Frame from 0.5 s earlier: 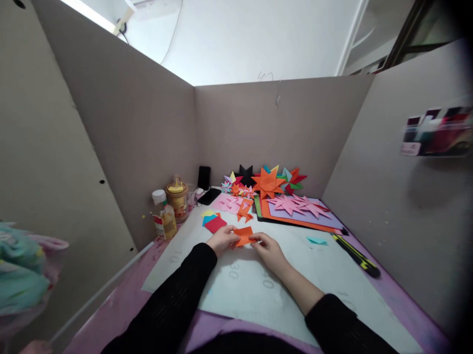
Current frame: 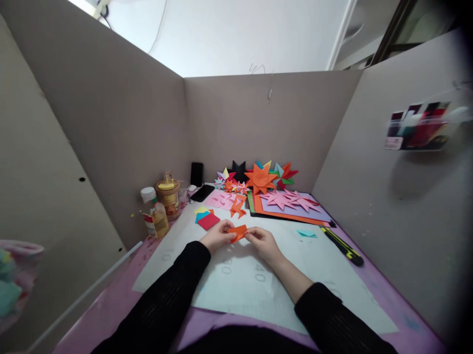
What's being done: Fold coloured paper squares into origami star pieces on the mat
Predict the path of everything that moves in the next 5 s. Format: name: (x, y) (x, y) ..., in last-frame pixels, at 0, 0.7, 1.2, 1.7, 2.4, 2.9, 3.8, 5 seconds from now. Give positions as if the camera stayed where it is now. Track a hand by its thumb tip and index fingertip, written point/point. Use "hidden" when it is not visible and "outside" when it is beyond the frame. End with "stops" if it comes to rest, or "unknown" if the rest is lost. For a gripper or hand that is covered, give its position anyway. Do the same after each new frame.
orange paper square: (237, 233) (243, 233) (243, 234) (243, 233) (245, 232) (245, 233) (245, 226) (244, 228)
left hand: (238, 234)/(233, 230) (243, 238)/(239, 238) (244, 235)/(236, 238) (245, 235)/(236, 238) (243, 235)/(237, 236) (243, 235)/(237, 232) (244, 231)/(242, 233) (244, 238)/(241, 231)
right hand: (247, 235)/(245, 235) (248, 230)/(250, 234) (249, 230)/(251, 233) (249, 230)/(253, 233) (252, 228)/(257, 224) (252, 227)/(258, 225) (244, 230)/(250, 237) (246, 229)/(248, 232)

